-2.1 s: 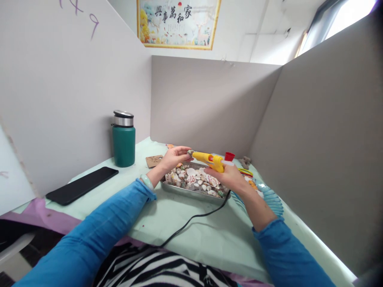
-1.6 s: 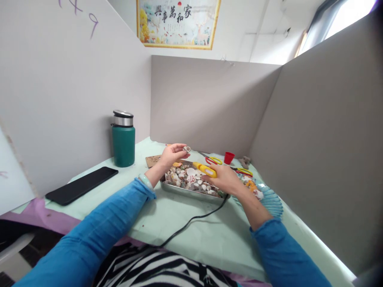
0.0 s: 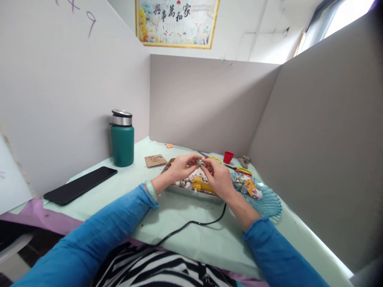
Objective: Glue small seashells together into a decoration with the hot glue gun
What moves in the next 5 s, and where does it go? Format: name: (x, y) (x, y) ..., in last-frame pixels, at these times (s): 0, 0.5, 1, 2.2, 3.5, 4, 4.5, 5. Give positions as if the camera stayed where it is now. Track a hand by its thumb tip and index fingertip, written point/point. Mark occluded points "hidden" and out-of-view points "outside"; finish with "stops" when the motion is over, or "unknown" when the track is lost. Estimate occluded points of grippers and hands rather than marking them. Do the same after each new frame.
left hand: (198, 166)/(203, 158) (197, 166)/(204, 159) (200, 164)/(202, 158) (200, 170)/(201, 165) (201, 171)/(201, 167) (201, 171)/(201, 167) (200, 165)/(200, 161) (201, 166)/(200, 164)
right hand: (204, 168)/(202, 163) (204, 168)/(202, 163) (204, 166)/(202, 161) (204, 164)/(203, 168) (203, 165)/(205, 170) (203, 165)/(205, 170) (204, 165)/(204, 165) (202, 168)/(201, 166)

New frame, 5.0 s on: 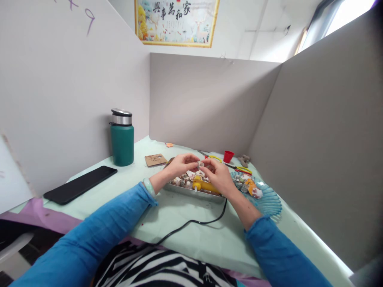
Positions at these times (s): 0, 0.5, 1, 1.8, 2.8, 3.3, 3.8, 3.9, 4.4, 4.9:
small glued seashell cluster: (201, 164) (202, 163) (202, 164) (203, 166) (200, 166) (227, 166) hidden hidden hidden hidden
left hand: (201, 165)/(200, 163) (200, 165)/(198, 160) (201, 165)/(197, 167) (194, 168)/(194, 170) (199, 166)/(198, 166) (198, 165)/(198, 163) (198, 166)/(197, 165) (198, 166)/(197, 165) (198, 166)/(197, 167) (195, 163)/(194, 166)
right hand: (202, 167)/(201, 164) (202, 167)/(202, 164) (202, 168)/(203, 165) (205, 167)/(205, 169) (200, 169)/(201, 166) (226, 169)/(227, 166) (238, 181)/(234, 176) (238, 181)/(233, 177) (236, 180)/(233, 175) (233, 178)/(233, 176)

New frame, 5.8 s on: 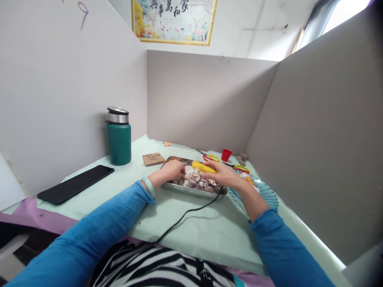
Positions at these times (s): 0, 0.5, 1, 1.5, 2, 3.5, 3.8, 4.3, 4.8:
yellow hot glue gun: (203, 167) (203, 169) (203, 169) (208, 164) (210, 160) (208, 159) stops
left hand: (182, 175)/(185, 174) (178, 175)/(184, 173) (184, 176)/(185, 176) (188, 167)/(190, 166) (189, 164)/(191, 160) (181, 176)/(182, 177) (187, 171)/(187, 172) (198, 172)/(196, 172) (199, 172)/(197, 170)
right hand: (203, 176)/(201, 169) (201, 175)/(202, 172) (201, 176)/(202, 174) (204, 171)/(204, 169) (203, 167)/(204, 169) (203, 167)/(203, 169) (202, 168)/(203, 169) (200, 168)/(201, 170) (200, 170)/(201, 171)

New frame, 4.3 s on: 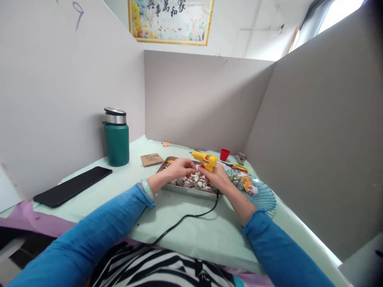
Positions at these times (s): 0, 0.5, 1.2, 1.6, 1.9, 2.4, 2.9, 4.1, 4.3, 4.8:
left hand: (196, 172)/(195, 172) (198, 172)/(196, 170) (198, 171)/(196, 171) (199, 169)/(198, 172) (198, 170)/(197, 171) (197, 170)/(196, 170) (198, 171)/(195, 171) (197, 171)/(195, 170) (197, 170)/(194, 170) (194, 164)/(191, 165)

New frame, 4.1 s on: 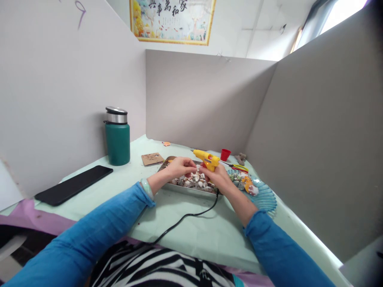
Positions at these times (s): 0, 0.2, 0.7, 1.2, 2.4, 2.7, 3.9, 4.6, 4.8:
yellow hot glue gun: (207, 159) (206, 159) (206, 160) (204, 162) (202, 164) stops
small white seashell: (198, 167) (198, 167) (194, 163) (188, 157) stops
left hand: (198, 170)/(195, 170) (198, 170)/(195, 170) (194, 163)/(191, 164) (190, 158)/(188, 160) stops

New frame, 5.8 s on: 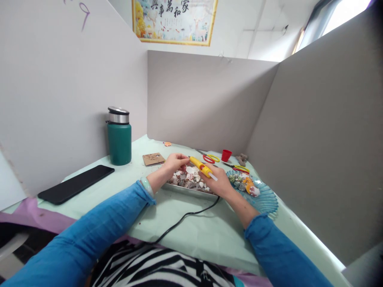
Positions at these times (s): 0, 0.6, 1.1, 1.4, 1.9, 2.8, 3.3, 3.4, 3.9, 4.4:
yellow hot glue gun: (202, 167) (202, 167) (201, 167) (209, 160) (208, 161) (211, 160) stops
left hand: (192, 160)/(189, 162) (192, 161)/(189, 162) (192, 162)/(189, 164) (185, 159)/(179, 164) (185, 161)/(182, 164) (186, 164)/(184, 168) (190, 162)/(191, 164) (190, 161)/(191, 164) (190, 166)/(190, 167) (189, 158)/(186, 163)
right hand: (202, 174)/(203, 173) (202, 173)/(203, 173) (201, 174)/(202, 174) (206, 167)/(206, 166) (206, 167)/(206, 168) (208, 166)/(208, 165) stops

